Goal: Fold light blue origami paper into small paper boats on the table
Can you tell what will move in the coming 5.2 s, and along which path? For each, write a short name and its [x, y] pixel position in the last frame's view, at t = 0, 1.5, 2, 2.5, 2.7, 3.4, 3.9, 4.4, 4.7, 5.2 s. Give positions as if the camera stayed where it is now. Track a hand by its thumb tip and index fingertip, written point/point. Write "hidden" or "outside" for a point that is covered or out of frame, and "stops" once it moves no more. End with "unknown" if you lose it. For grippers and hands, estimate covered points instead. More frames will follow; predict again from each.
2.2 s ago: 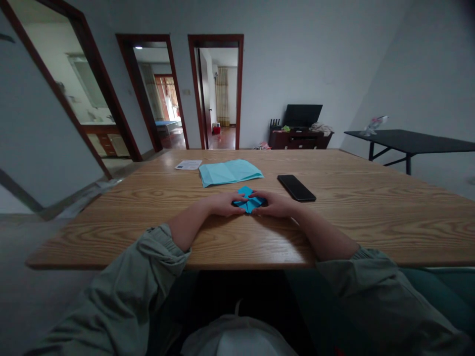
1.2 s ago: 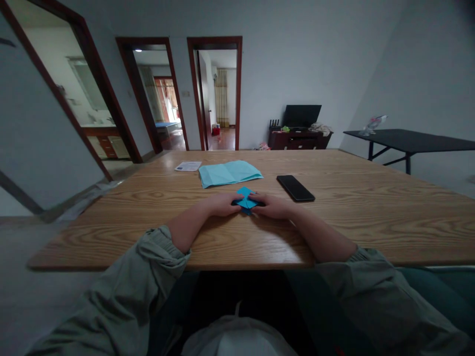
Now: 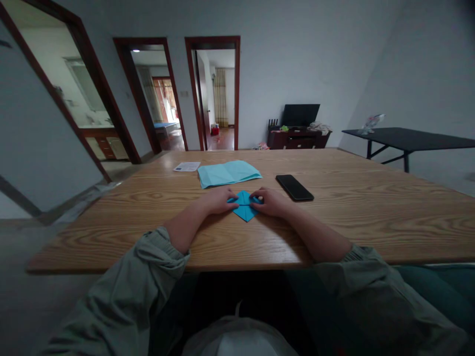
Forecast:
bright blue origami boat: [245, 206] [247, 184] [247, 180] [248, 185] [248, 184] [244, 193] [243, 190] [244, 181] [245, 178] [248, 179]
left hand: [238, 207]/[239, 201] [244, 188]/[238, 176] [244, 188]/[240, 182] [247, 194]/[244, 186] [245, 190]/[237, 174] [248, 195]/[246, 195] [243, 186]/[245, 190] [245, 181]/[244, 168] [252, 187]/[249, 170] [251, 187]/[248, 172]
right hand: [252, 206]/[250, 199] [255, 184]/[253, 183] [252, 187]/[254, 181] [254, 189]/[253, 179] [254, 189]/[254, 172] [249, 199]/[248, 200] [250, 192]/[250, 196] [253, 185]/[249, 173] [248, 190]/[247, 177] [247, 191]/[244, 186]

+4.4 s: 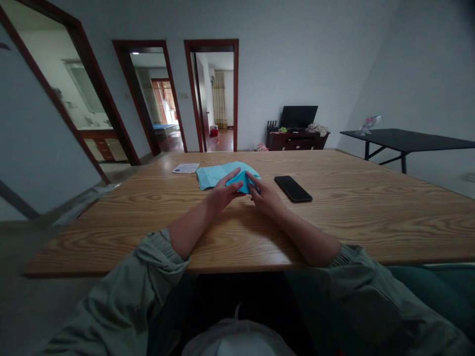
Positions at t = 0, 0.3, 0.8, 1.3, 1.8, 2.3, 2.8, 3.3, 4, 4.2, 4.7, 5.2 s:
bright blue origami boat: [241, 182] [242, 180] [245, 180] [244, 184] [249, 190] [247, 188] [251, 190] [249, 191] [243, 189] [244, 188] [245, 191] [246, 186]
left hand: [242, 182]/[241, 170] [249, 189]/[246, 172] [248, 188]/[245, 173] [247, 189]/[245, 177] [243, 188]/[252, 180] [235, 188]/[244, 178] [244, 192]/[249, 179] [248, 187]/[243, 177] [244, 190]/[241, 184] [246, 195]/[245, 188] [246, 203]/[245, 197] [246, 199]/[245, 194]
right hand: [249, 186]/[247, 174] [245, 192]/[244, 178] [244, 193]/[241, 187] [246, 192]/[243, 194] [252, 189]/[249, 190] [257, 192]/[248, 176] [260, 191]/[249, 177] [254, 193]/[247, 180] [249, 193]/[247, 183] [248, 194]/[247, 192] [250, 191]/[249, 195] [248, 196]/[250, 197]

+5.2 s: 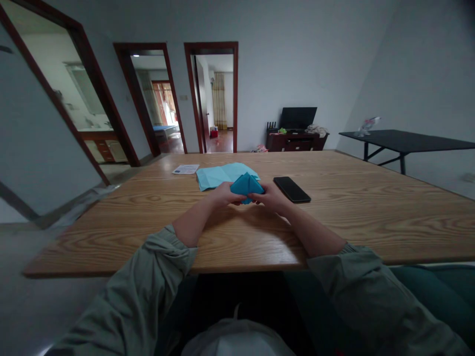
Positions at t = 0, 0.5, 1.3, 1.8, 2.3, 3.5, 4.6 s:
bright blue origami boat: [246, 186] [247, 186] [247, 191] [247, 194] [245, 197] [242, 202] [241, 207]
left hand: [247, 199]/[246, 194] [247, 200]/[245, 197] [246, 191]/[242, 193] [248, 193]/[247, 190] [243, 191]/[245, 189] [229, 202]/[232, 201] [232, 206]/[233, 201]
right hand: [249, 196]/[251, 197] [249, 196]/[250, 198] [250, 189]/[249, 187] [249, 189]/[247, 188] [249, 190]/[248, 190] [260, 193]/[258, 196] [253, 208]/[249, 202]

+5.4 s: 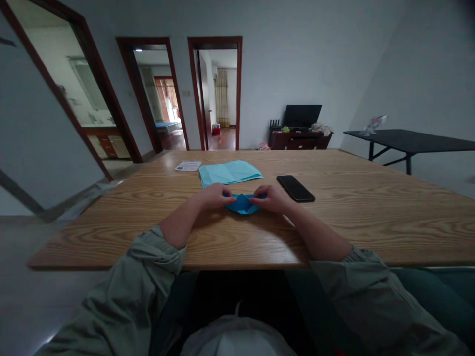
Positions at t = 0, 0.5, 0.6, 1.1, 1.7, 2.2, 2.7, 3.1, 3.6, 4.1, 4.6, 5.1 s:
bright blue origami boat: [243, 204] [243, 201] [243, 201] [240, 201] [242, 200] [243, 198] [243, 193] [205, 164] [165, 164] [175, 175] stops
left hand: [236, 200]/[231, 202] [233, 194]/[231, 197] [233, 195]/[231, 197] [234, 194]/[233, 197] [234, 195]/[232, 197] [233, 194]/[229, 199] [230, 198]/[226, 196] [198, 176]/[195, 174] [164, 175]/[162, 171] [166, 174]/[157, 164] [219, 192]/[219, 178] [215, 185]/[216, 181]
right hand: [250, 200]/[254, 201] [255, 198]/[253, 195] [255, 200]/[252, 194] [249, 203]/[249, 199] [249, 195]/[252, 192] [251, 193]/[257, 196] [256, 188]/[258, 177] [261, 185]/[261, 176] [262, 188]/[261, 181] [262, 188]/[260, 183] [248, 195]/[241, 180] unknown

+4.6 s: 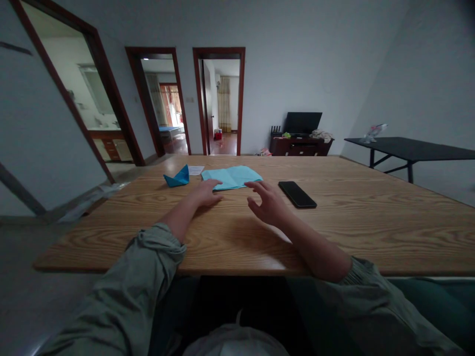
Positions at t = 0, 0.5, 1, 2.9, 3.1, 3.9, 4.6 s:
light blue paper sheet: [232, 177] [234, 177] [235, 176] [258, 211] [249, 214] [246, 214] [242, 213]
left hand: [221, 197]/[222, 184] [218, 191]/[218, 186] [216, 186]/[215, 187] [247, 228]/[251, 208] [249, 224]/[254, 208] [252, 213]/[248, 199] [234, 206]/[232, 195]

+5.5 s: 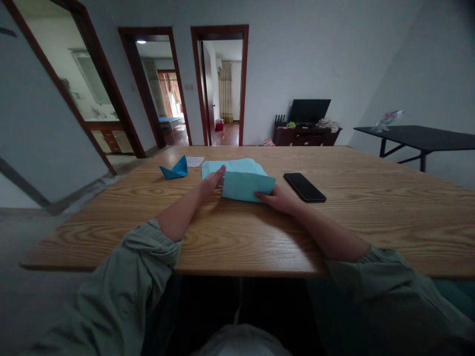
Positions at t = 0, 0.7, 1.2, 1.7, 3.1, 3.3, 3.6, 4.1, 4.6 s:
light blue paper sheet: [247, 187] [245, 187] [247, 193] [248, 192] [248, 189] [248, 188] [246, 182] [247, 190] [263, 216]
left hand: [225, 166]/[235, 180] [234, 189]/[228, 169] [238, 197]/[238, 191] [245, 201]/[241, 188] [238, 201]/[233, 168] [238, 194]/[230, 161] [237, 190]/[230, 158] [250, 198]/[247, 169] [249, 193]/[252, 191]
right hand: [256, 194]/[255, 190] [261, 191]/[271, 201] [263, 194]/[262, 175] [263, 196]/[259, 192] [257, 201]/[267, 173] [258, 198]/[271, 171] [259, 197]/[267, 174] [262, 189]/[262, 178] [263, 194]/[258, 184]

